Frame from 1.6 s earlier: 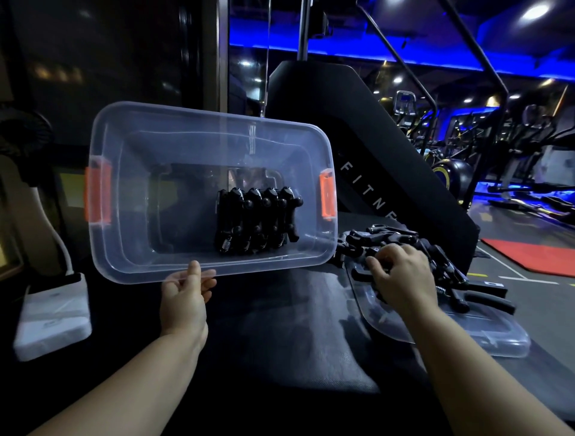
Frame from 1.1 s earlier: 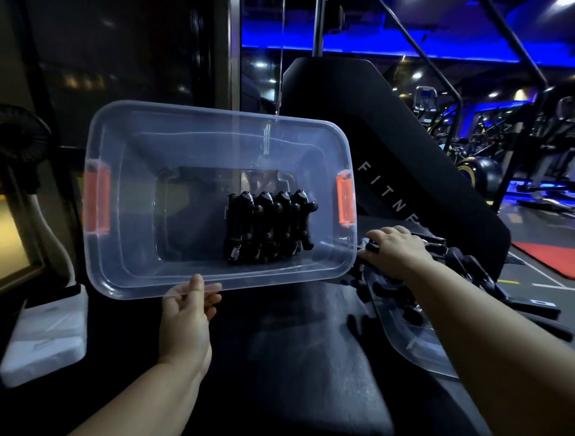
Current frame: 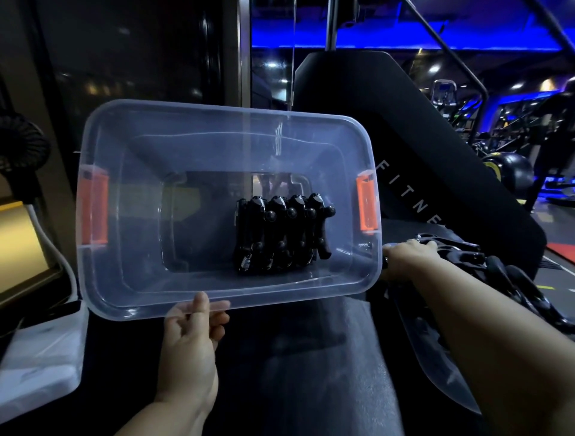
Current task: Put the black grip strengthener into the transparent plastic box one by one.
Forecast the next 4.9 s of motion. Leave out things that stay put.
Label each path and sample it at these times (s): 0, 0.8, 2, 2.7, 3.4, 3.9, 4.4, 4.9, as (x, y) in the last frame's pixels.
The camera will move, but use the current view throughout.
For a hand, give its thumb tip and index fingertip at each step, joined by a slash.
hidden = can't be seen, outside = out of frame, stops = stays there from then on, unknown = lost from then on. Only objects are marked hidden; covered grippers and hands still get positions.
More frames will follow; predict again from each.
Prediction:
black grip strengthener: (390, 265) (394, 258) (396, 318) (330, 322) (322, 324) (318, 331) (341, 333) (332, 337)
right hand: (366, 277)/(376, 263) (369, 267)/(380, 242) (392, 328)/(393, 275) (329, 335)/(319, 278) (342, 272)/(328, 278) (302, 276)/(334, 291) (320, 298)/(332, 244) (320, 343)/(305, 256)

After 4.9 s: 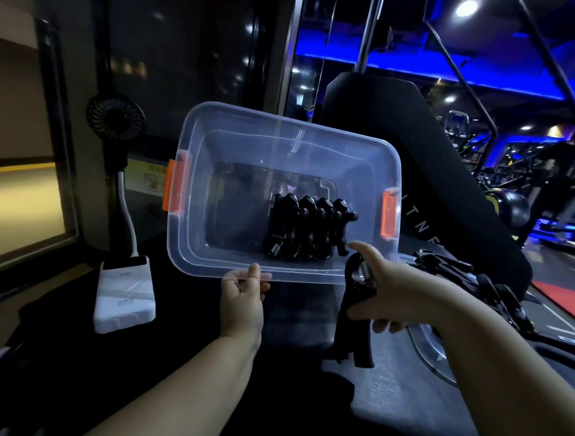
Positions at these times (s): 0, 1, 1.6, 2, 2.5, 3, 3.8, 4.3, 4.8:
black grip strengthener: (356, 307) (269, 220) stops
black grip strengthener: hidden hidden hidden hidden hidden hidden (457, 296) (457, 296) (474, 305)
left hand: (253, 263)/(253, 270) (243, 266)/(250, 268) (244, 267)/(256, 271) (244, 267)/(254, 271) (244, 267)/(254, 271) (240, 263)/(250, 267) stops
right hand: (350, 308)/(342, 244) (278, 216)/(278, 179) (265, 215)/(276, 194) (256, 236)/(268, 190) (255, 236)/(265, 192) (275, 218)/(291, 196) (423, 290)/(433, 276) (443, 295)/(462, 289) (456, 308)/(453, 293)

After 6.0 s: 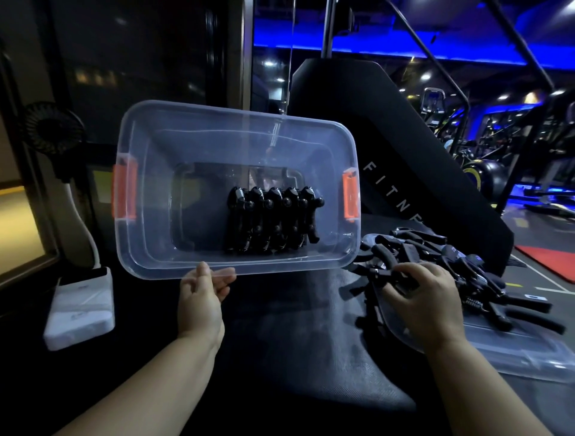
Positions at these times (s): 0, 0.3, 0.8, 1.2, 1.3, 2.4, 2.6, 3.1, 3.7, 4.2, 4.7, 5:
black grip strengthener: (395, 271) (401, 254) (365, 285) (358, 291) (358, 291) (350, 280) (344, 264) (275, 214) (215, 225) stops
right hand: (384, 285)/(391, 270) (412, 268)/(421, 232) (380, 283)/(380, 253) (363, 279)/(365, 262) (364, 276)/(365, 264) (359, 256)/(363, 256) (350, 250)/(356, 250) (280, 232)/(273, 218) (221, 239)/(215, 230) (216, 238)/(208, 234) (215, 239)/(206, 235) (214, 237)/(200, 223)

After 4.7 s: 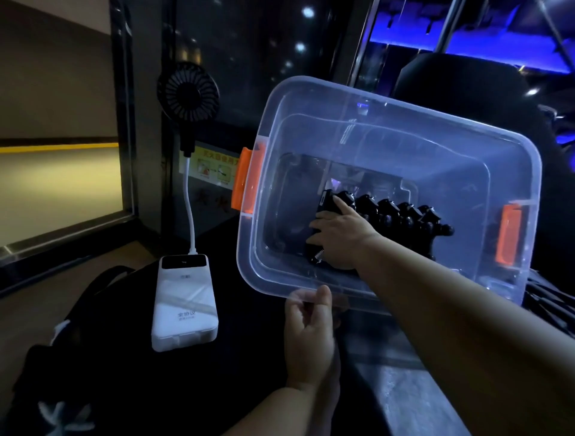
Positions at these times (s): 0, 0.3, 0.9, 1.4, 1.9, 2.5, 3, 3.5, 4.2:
black grip strengthener: hidden hidden hidden hidden (555, 369) (565, 384) outside outside (537, 404)
left hand: (322, 287)/(325, 295) (321, 286)/(324, 293) (319, 282)/(322, 289) (318, 282)/(323, 279) (319, 282)/(333, 288) (320, 283)/(331, 289) (319, 282)/(331, 289) (318, 284)/(327, 286) (320, 284)/(330, 290)
right hand: (316, 247)/(302, 238) (318, 245)/(303, 225) (405, 275)/(396, 267) (530, 334)/(524, 328) (541, 370)/(547, 344) (532, 383)/(553, 373) (562, 404)/outside outside/(567, 435) (511, 416)/(516, 381)

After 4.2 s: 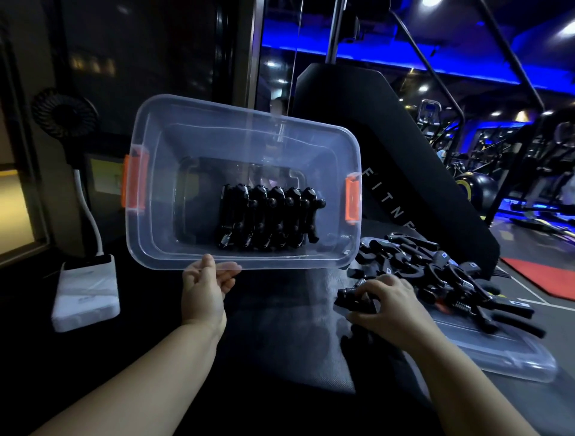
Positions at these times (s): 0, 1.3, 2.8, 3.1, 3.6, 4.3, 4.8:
black grip strengthener: (361, 304) (325, 294) (277, 224) (243, 199) (216, 212) (215, 217) (220, 214)
right hand: (345, 316)/(352, 294) (301, 310)/(308, 261) (267, 216)/(270, 198) (230, 196)/(242, 184) (211, 212)/(217, 197) (198, 227)/(199, 204) (206, 223)/(204, 220)

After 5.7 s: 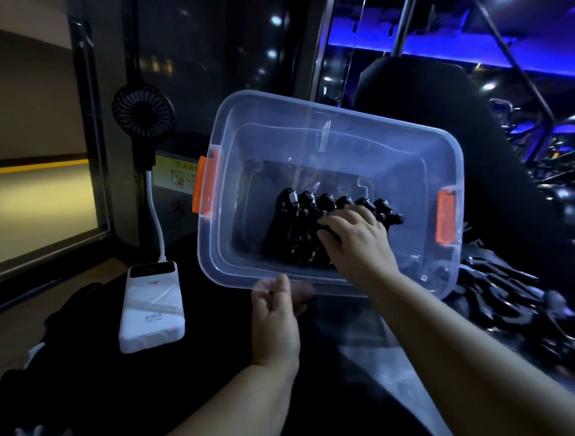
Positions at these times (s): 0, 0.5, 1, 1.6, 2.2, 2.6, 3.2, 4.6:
black grip strengthener: hidden hidden (465, 312) (464, 319) (477, 334) (460, 336) (437, 348) (468, 333)
right hand: (319, 228)/(319, 221) (441, 287)/(448, 272) (455, 308)/(469, 282) (442, 308)/(453, 302) (469, 338)/(483, 338) (493, 339)/(480, 317) (442, 368)/(442, 317) (464, 339)/(467, 271)

